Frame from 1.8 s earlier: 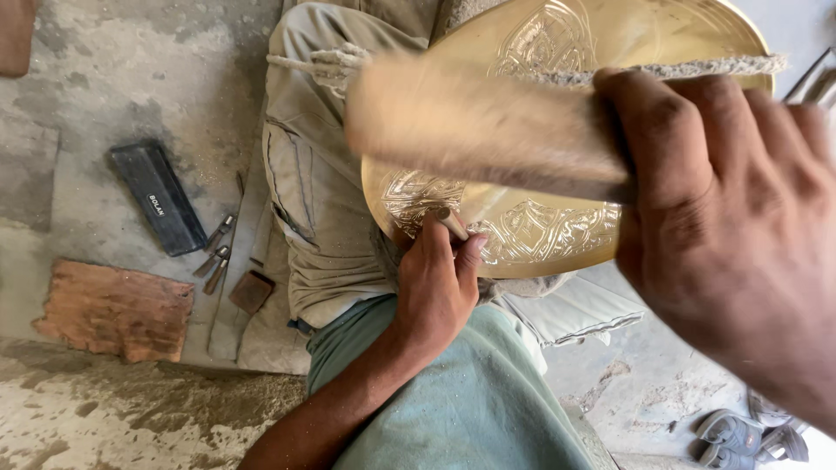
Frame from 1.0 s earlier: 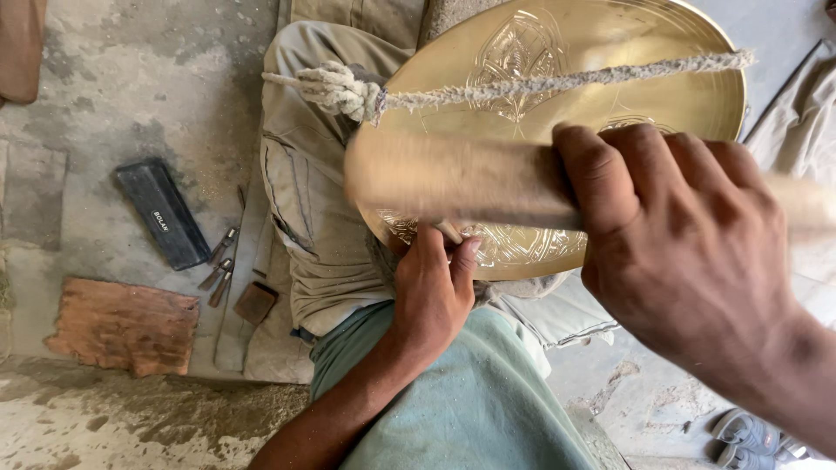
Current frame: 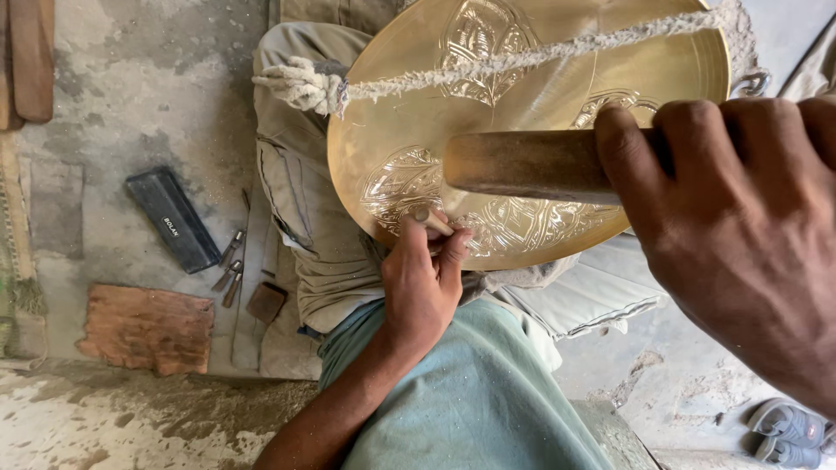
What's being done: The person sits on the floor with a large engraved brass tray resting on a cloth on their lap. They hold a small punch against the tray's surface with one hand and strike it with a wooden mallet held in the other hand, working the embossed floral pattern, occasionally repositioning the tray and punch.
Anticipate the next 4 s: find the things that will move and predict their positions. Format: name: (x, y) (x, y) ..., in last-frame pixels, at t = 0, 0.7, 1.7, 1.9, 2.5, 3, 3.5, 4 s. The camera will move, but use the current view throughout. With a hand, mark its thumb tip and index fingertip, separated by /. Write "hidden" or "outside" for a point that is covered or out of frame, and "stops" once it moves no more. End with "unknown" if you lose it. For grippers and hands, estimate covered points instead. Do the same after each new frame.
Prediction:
wooden mallet stick: (627, 166) (572, 165) (575, 163) (594, 164) (549, 169) (581, 179) (582, 176) (539, 157)
right hand: (644, 184)/(624, 112) (569, 152)/(555, 102) (595, 171)/(577, 112) (567, 156)/(564, 108) (578, 173)/(554, 106) (557, 169)/(550, 110) (571, 173)/(573, 132) (571, 170)/(575, 110)

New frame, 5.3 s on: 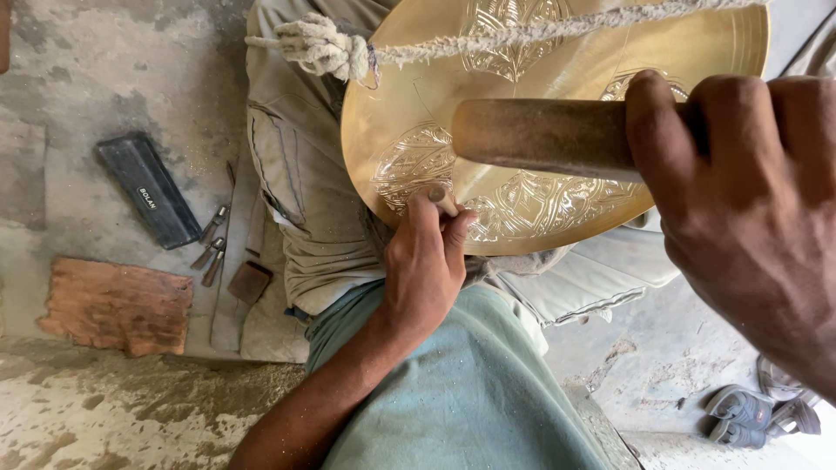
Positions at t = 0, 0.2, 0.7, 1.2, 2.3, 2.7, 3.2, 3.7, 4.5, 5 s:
wooden mallet stick: (640, 141) (586, 140) (615, 149) (611, 150) (611, 156) (591, 138) (584, 144) (592, 148) (576, 139) (620, 148)
right hand: (668, 145)/(666, 92) (607, 154)/(601, 95) (620, 151)/(603, 105) (609, 142)/(596, 100) (607, 161)/(597, 103) (630, 131)/(608, 79) (593, 148)/(593, 98) (609, 151)/(612, 112) (605, 156)/(594, 86) (606, 158)/(606, 90)

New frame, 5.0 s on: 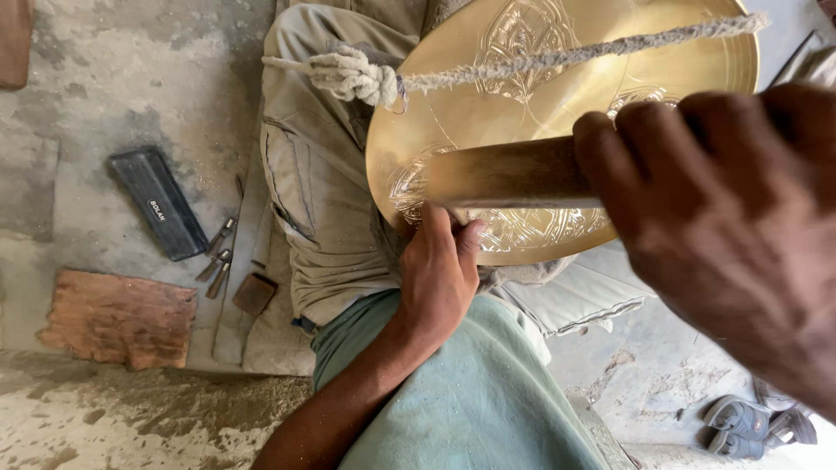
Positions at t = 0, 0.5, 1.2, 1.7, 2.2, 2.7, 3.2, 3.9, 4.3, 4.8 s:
wooden mallet stick: (620, 170) (620, 178) (632, 199) (632, 182) (624, 181) (596, 174) (605, 148) (671, 209) (640, 304) (535, 342)
engraved brass tray: (562, 115) (562, 115) (562, 115) (562, 115) (562, 115) (562, 115) (562, 115) (562, 115) (562, 115) (555, 142)
small engraving punch: (458, 217) (457, 218) (440, 238) (449, 220) (440, 220) (448, 220) (450, 204) (450, 203) (262, 192) (358, 93)
left hand: (482, 226)/(456, 223) (479, 225)/(458, 218) (468, 231)/(450, 219) (473, 228)/(446, 225) (467, 225)/(447, 217) (473, 224)/(446, 222) (472, 222)/(446, 215) (468, 219)/(448, 211) (301, 195)/(275, 185) (428, 99)/outside
right hand: (608, 179)/(607, 118) (602, 174)/(613, 129) (643, 197)/(631, 142) (611, 180)/(618, 141) (639, 168)/(639, 140) (623, 165)/(601, 122) (632, 171)/(636, 128) (630, 209)/(643, 198) (594, 298)/(620, 300) (678, 117)/(691, 95)

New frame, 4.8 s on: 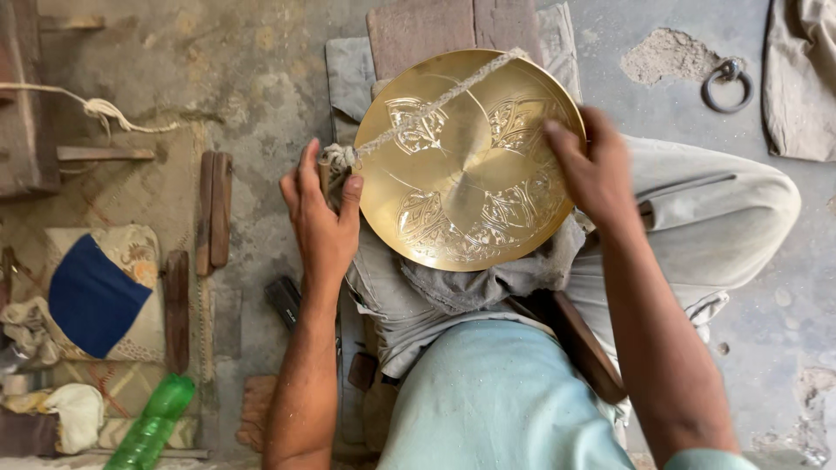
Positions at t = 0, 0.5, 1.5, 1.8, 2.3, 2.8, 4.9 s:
engraved brass tray: (466, 161) (479, 149) (465, 163) (485, 162) (488, 166) (488, 177) (482, 165)
small engraving punch: (324, 176) (310, 185) (394, 238) (321, 204) (428, 81) hidden hidden
knotted white rope: (425, 110) (408, 134) (484, 150) (460, 147) (463, 153) stops
left hand: (356, 165)/(313, 135) (346, 173)/(331, 166) (429, 210)/(429, 175) (344, 184)/(330, 171) (470, 76)/(457, 71) unknown
right hand: (540, 108)/(555, 92) (601, 91)/(591, 105) (547, 121)/(555, 128) (576, 141)/(577, 152) (587, 145)/(588, 157) (647, 142)/(598, 169) unknown

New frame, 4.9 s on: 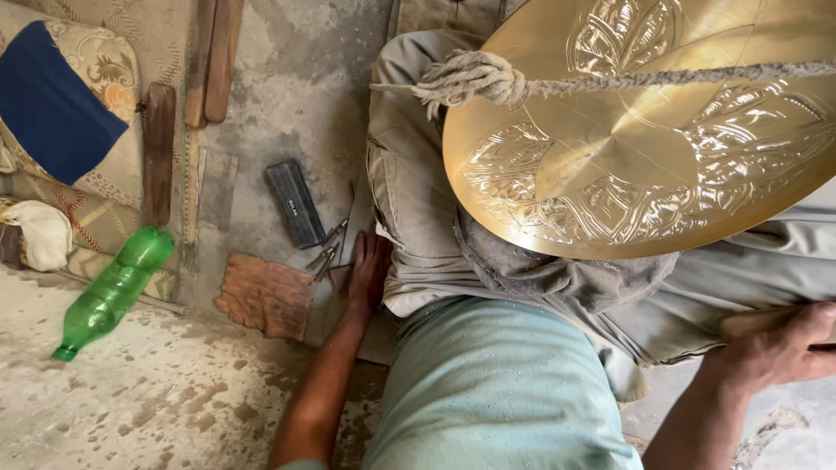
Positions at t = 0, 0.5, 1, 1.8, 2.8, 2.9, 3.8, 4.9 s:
wooden mallet stick: hidden (820, 312) (809, 315) outside outside outside (774, 229) (807, 240)
small engraving punch: (325, 265) (325, 265) (325, 265) (319, 259) (530, 202) (538, 207) (554, 204) (551, 206)
left hand: (394, 243)/(405, 202) (410, 192)/(396, 152) (328, 243)/(310, 241) (323, 239)/(309, 226) (574, 226)/(564, 187) (576, 229)/(563, 191) (576, 224)/(574, 192) (578, 223)/(576, 196)

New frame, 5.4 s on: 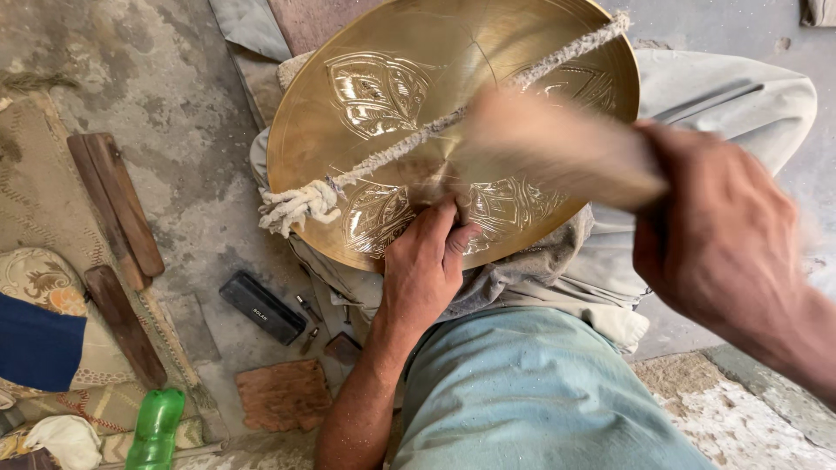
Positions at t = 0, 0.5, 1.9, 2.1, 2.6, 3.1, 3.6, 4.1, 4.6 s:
wooden mallet stick: (627, 170) (615, 196) (638, 156) (591, 143) (670, 137) (590, 149) (597, 166) (608, 175) (636, 172)
small engraving punch: (458, 209) hidden (430, 227) (427, 226) (426, 213) (446, 219) (454, 216) (461, 213) (469, 211)
left hand: (476, 226)/(462, 196) (477, 226)/(464, 195) (455, 228)/(436, 224) (453, 226)/(433, 220) (457, 222)/(434, 210) (470, 230)/(448, 216) (474, 230)/(454, 207) (479, 232)/(461, 208) (480, 232)/(463, 206)
right hand: (663, 190)/(653, 126) (659, 208)/(637, 152) (696, 169)/(642, 113) (618, 173)/(582, 99) (728, 156)/(668, 84) (663, 164)/(593, 95) (660, 161)/(602, 120) (650, 166)/(609, 131) (677, 199)/(654, 134)

